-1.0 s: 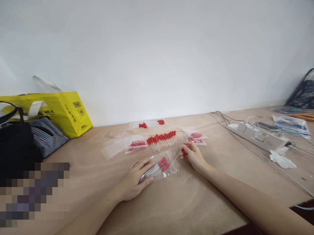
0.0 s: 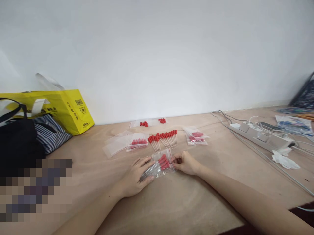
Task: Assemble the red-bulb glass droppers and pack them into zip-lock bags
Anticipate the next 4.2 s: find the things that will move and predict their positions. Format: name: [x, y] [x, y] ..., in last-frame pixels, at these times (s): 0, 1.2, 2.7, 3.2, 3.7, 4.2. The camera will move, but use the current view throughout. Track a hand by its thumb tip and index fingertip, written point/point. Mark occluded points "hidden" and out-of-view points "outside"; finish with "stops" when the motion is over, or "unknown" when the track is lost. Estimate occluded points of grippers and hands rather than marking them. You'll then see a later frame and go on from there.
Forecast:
clear zip-lock bag: [158, 165] [160, 166] [159, 166] [158, 165] [157, 165] [150, 162]
red-bulb glass dropper: hidden [184, 140] [163, 167] hidden hidden hidden
left hand: [152, 177]/[156, 162] [152, 178]/[156, 163] [152, 177]/[156, 162] [152, 176]/[156, 160] [148, 169]/[154, 161] [149, 176]/[149, 171]
right hand: [171, 166]/[171, 167] [183, 136]/[187, 129] [171, 168]/[172, 166] [170, 169]/[170, 170] [169, 170]/[168, 172] [167, 159]/[163, 158]

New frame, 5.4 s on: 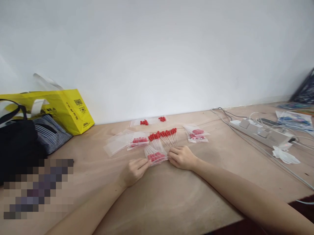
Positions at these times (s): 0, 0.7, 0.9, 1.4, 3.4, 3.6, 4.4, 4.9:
clear zip-lock bag: [156, 153] [155, 150] [155, 150] [155, 150] [192, 131] stops
clear zip-lock bag: hidden hidden hidden hidden [120, 162] [139, 169] [162, 168] [162, 167]
red-bulb glass dropper: hidden hidden hidden hidden hidden hidden [177, 131] [183, 147]
left hand: [148, 165]/[153, 164] [148, 162]/[152, 162] [150, 161]/[154, 161] [152, 160]/[156, 161] [116, 175]/[120, 172] [132, 185]/[136, 172] [158, 179]/[161, 165] [158, 178]/[159, 163]
right hand: [169, 158]/[171, 159] [168, 155]/[170, 157] [167, 157]/[169, 159] [160, 159]/[161, 160] [193, 133]/[190, 132] [178, 139]/[177, 140] [175, 129]/[176, 121] [182, 145]/[188, 134]

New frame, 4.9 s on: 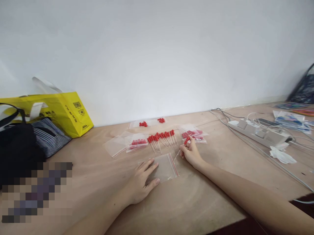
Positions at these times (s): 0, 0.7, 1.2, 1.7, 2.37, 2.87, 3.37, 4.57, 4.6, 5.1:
red-bulb glass dropper: [182, 148] [168, 164] [163, 168] [160, 172] [159, 173] [161, 171] stops
red-bulb glass dropper: hidden hidden hidden hidden hidden [175, 137] [177, 133] [180, 149] [180, 149] [164, 165]
left hand: [157, 180]/[158, 164] [158, 180]/[158, 162] [158, 179]/[158, 164] [157, 185]/[157, 161] [150, 192]/[155, 170] [149, 194]/[155, 165] unknown
right hand: [181, 146]/[186, 135] [173, 154]/[174, 152] [172, 163]/[173, 160] [169, 167]/[167, 165] [169, 167]/[167, 166] [173, 137]/[173, 136] [175, 134]/[177, 125] [180, 145]/[185, 144] [179, 146]/[184, 144] [171, 159]/[170, 157]

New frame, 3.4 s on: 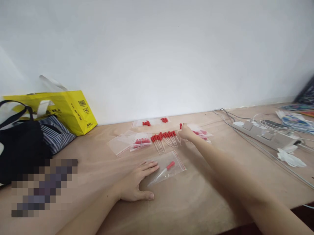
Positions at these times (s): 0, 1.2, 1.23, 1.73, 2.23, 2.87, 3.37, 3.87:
red-bulb glass dropper: [181, 133] [184, 149] [184, 149] [168, 165] [166, 167] stops
red-bulb glass dropper: hidden hidden hidden hidden hidden [176, 138] [186, 137] [182, 148]
right hand: [179, 133]/[181, 125] [184, 145]/[189, 143] [183, 146]/[188, 144] [175, 158]/[174, 156] [174, 160]/[176, 161] [174, 136]/[175, 131] [186, 135]/[187, 124] [182, 146]/[186, 141]

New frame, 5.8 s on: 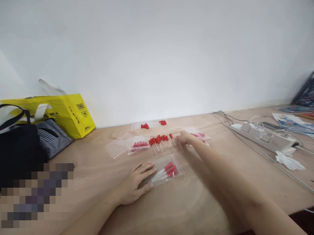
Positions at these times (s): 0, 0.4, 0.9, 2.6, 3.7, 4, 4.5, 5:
clear zip-lock bag: [164, 170] [164, 170] [165, 170] [164, 171] [163, 171] [164, 171] [163, 171] [157, 168]
red-bulb glass dropper: hidden [189, 153] [182, 150] hidden hidden hidden hidden hidden
red-bulb glass dropper: [173, 141] [173, 141] [173, 141] [175, 138] [167, 163] [163, 167] [160, 167] hidden
left hand: [152, 185]/[157, 170] [152, 186]/[157, 170] [153, 186]/[157, 168] [152, 187]/[156, 168] [152, 187]/[156, 165] [152, 188]/[156, 167] [152, 187]/[157, 168] [141, 168]/[145, 160]

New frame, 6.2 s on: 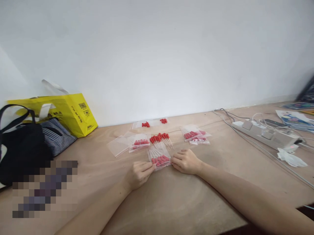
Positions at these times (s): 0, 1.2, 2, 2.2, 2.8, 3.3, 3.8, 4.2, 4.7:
clear zip-lock bag: [159, 156] [160, 153] [158, 153] [157, 153] [158, 152] [158, 152] [187, 130] stops
clear zip-lock bag: [118, 146] [118, 146] [118, 146] [118, 146] [118, 146] [118, 146] [117, 146] [113, 154] [121, 171]
left hand: [152, 168]/[159, 168] [154, 163]/[156, 165] [154, 163]/[157, 164] [151, 162]/[155, 162] [151, 162]/[156, 162] [148, 163]/[151, 157] [124, 149]/[123, 145] [124, 158]/[118, 160] [120, 169]/[128, 162]
right hand: [173, 162]/[175, 164] [172, 159]/[173, 160] [166, 164]/[165, 163] [166, 163]/[165, 162] [161, 162]/[161, 162] [171, 157]/[167, 158] [189, 134]/[187, 134] [190, 137]/[186, 136] [171, 139]/[171, 139]

